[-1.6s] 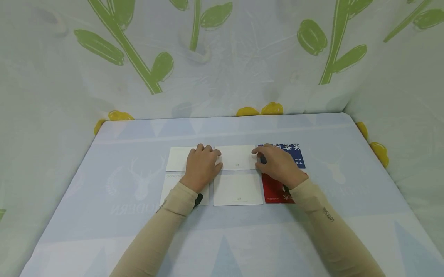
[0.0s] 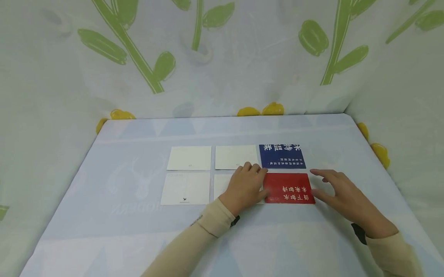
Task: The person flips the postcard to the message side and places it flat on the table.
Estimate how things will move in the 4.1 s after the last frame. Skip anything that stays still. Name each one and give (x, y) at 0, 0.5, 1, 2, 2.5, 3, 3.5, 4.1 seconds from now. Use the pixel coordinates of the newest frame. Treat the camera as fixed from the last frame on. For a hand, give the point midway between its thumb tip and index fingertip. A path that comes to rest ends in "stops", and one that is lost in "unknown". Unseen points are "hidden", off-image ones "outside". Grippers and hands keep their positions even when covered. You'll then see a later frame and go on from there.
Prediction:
red postcard with white back: (288, 189) (288, 189) (289, 188) (292, 187) (293, 185) (297, 179) stops
right hand: (310, 184) (306, 185) (304, 185) (314, 188) (316, 188) (322, 180) stops

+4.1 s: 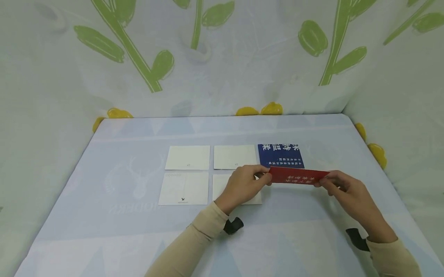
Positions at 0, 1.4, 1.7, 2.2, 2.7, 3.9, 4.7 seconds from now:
red postcard with white back: (297, 176) (293, 181) (290, 182) (289, 186) stops
left hand: (271, 175) (270, 178) (269, 182) (269, 190) (269, 192) (267, 193) (260, 164)
right hand: (320, 181) (316, 181) (313, 185) (310, 191) (308, 192) (309, 193) (324, 175)

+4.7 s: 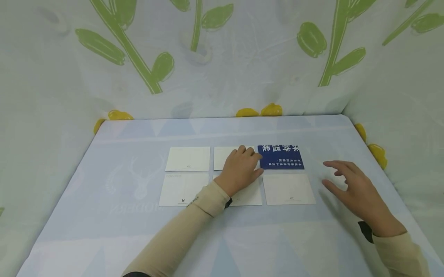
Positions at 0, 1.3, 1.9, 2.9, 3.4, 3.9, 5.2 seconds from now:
left hand: (260, 165) (264, 156) (264, 157) (263, 156) (264, 156) (267, 145) (263, 149)
right hand: (324, 176) (301, 156) (294, 153) (293, 154) (294, 153) (302, 146) (307, 149)

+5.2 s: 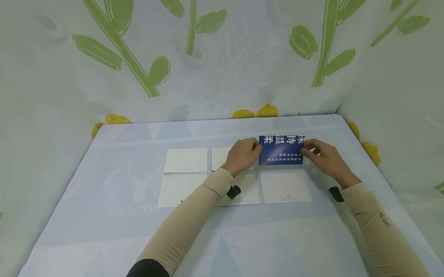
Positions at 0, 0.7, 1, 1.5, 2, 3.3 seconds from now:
right hand: (302, 148) (303, 149) (304, 150) (301, 149) (303, 149) (298, 156)

